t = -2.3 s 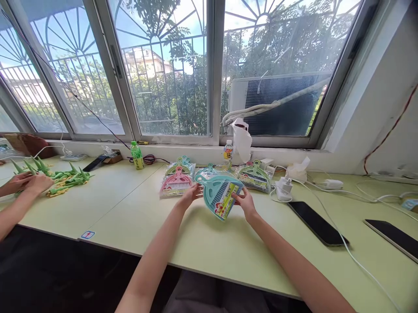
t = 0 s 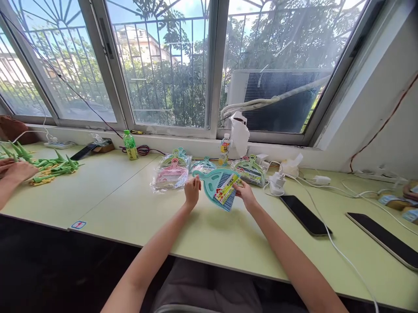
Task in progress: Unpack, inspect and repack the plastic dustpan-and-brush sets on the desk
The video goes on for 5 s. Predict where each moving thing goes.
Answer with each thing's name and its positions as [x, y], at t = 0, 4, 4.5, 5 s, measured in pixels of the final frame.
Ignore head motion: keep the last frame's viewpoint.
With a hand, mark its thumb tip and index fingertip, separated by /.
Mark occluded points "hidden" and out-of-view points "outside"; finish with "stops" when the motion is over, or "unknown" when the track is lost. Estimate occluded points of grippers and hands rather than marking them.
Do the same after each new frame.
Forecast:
teal plastic dustpan: [219, 187] [218, 198] stops
teal hand brush with blue bristles: [221, 189] [221, 199] stops
colorful paper label card: [227, 188] [261, 211] [261, 211] hidden

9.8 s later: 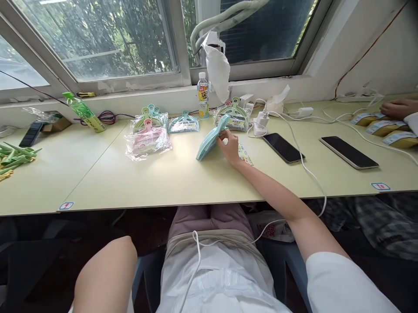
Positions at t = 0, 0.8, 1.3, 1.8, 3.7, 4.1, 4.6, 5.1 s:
teal plastic dustpan: [211, 140] [210, 142] [209, 141] [209, 143] [201, 154] stops
teal hand brush with blue bristles: [213, 142] [212, 143] [211, 142] [211, 144] [233, 160] stops
right hand: [217, 137]/[219, 137] [216, 138]/[217, 138] [215, 138]/[217, 138] [215, 139]/[216, 139] [227, 147]/[234, 147] [227, 147]/[232, 147] [230, 141]/[233, 144] [228, 147]/[234, 147]

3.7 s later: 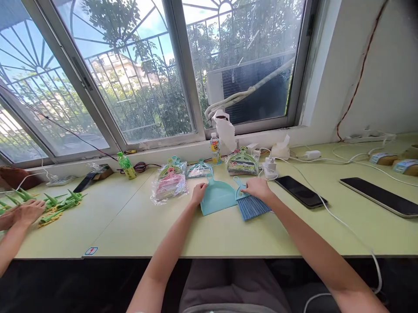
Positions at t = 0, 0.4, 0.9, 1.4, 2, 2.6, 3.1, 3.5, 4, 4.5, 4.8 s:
teal plastic dustpan: [217, 197] [215, 198] [217, 198] [217, 199] [234, 206] [235, 208] [235, 207] [234, 207] [235, 208] [235, 208] [232, 193]
teal hand brush with blue bristles: [250, 203] [248, 202] [250, 202] [251, 202] [245, 202] [237, 209] [237, 209] [238, 210] [238, 210] [238, 210] [234, 197]
left hand: [206, 183]/[209, 189] [205, 186]/[207, 189] [202, 185]/[206, 189] [204, 186]/[205, 186] [222, 194]/[219, 201] [217, 192]/[223, 189] [216, 192]/[223, 188] [217, 192]/[223, 188] [219, 194]/[224, 192] [219, 193]/[224, 193] [222, 183]/[220, 173]
right hand: [242, 190]/[248, 190] [241, 190]/[247, 190] [243, 184]/[248, 187] [243, 190]/[249, 190] [234, 191]/[240, 193] [228, 198]/[232, 196] [226, 196]/[230, 195] [226, 195]/[230, 194] [226, 196]/[230, 196] [226, 197]/[230, 197] [228, 183]/[232, 184]

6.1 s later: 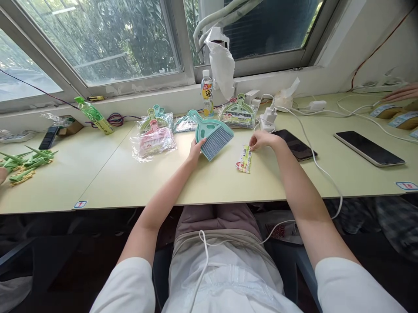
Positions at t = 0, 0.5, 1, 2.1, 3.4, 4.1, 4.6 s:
teal plastic dustpan: [212, 136] [212, 137] [212, 139] [217, 136] [221, 129] [220, 136] [218, 142]
teal hand brush with blue bristles: [214, 138] [214, 140] [214, 142] [217, 136] [222, 130] [221, 136] [220, 142]
colorful paper label card: [245, 159] [241, 161] [245, 157] [224, 146] [227, 134] [226, 139] [224, 144]
clear plastic packaging bag: [153, 144] [153, 144] [153, 144] [153, 144] [151, 143] [181, 134] [176, 143]
left hand: [206, 138]/[205, 136] [206, 139]/[206, 137] [207, 140]/[206, 137] [219, 148]/[215, 138] [178, 139]/[170, 129] [194, 145]/[195, 147] [192, 149]/[192, 150]
right hand: [251, 152]/[250, 148] [244, 152]/[245, 150] [236, 152]/[236, 147] [225, 136]/[224, 130] [224, 139]/[229, 134] [223, 143]/[227, 138] [224, 147]/[224, 142]

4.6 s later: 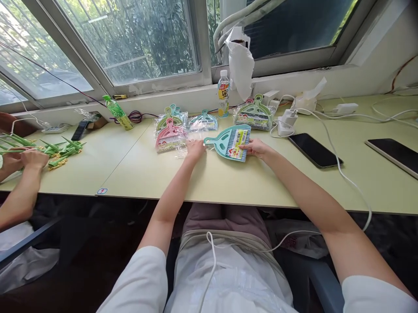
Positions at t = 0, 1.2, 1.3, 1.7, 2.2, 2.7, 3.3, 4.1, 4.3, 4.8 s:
teal plastic dustpan: [231, 143] [231, 143] [231, 143] [229, 143] [225, 133] [230, 129] [235, 128] [234, 129] [230, 131] [229, 133]
teal hand brush with blue bristles: [233, 143] [233, 143] [233, 143] [231, 143] [227, 134] [231, 130] [237, 129] [235, 130] [232, 132] [231, 134]
colorful paper label card: [238, 144] [238, 145] [239, 144] [236, 145] [234, 137] [238, 134] [242, 133] [241, 133] [238, 136] [237, 138]
clear plastic packaging bag: [190, 142] [189, 140] [189, 139] [194, 128] [198, 114] [202, 109] [195, 112] [192, 114] [194, 111] [190, 114]
left hand: [204, 148]/[205, 149] [198, 147]/[199, 144] [199, 146]/[199, 145] [197, 136]/[197, 137] [200, 127]/[186, 121] [187, 126]/[176, 126] [182, 125]/[182, 120] [186, 126]/[183, 119] [190, 125]/[185, 117] [200, 136]/[180, 118]
right hand: [237, 148]/[238, 143] [237, 149]/[237, 144] [237, 149]/[237, 144] [234, 149]/[235, 144] [231, 141]/[235, 135] [234, 137]/[238, 132] [237, 135]/[242, 132] [238, 135]/[242, 132] [236, 138]/[239, 134] [235, 139]/[238, 135]

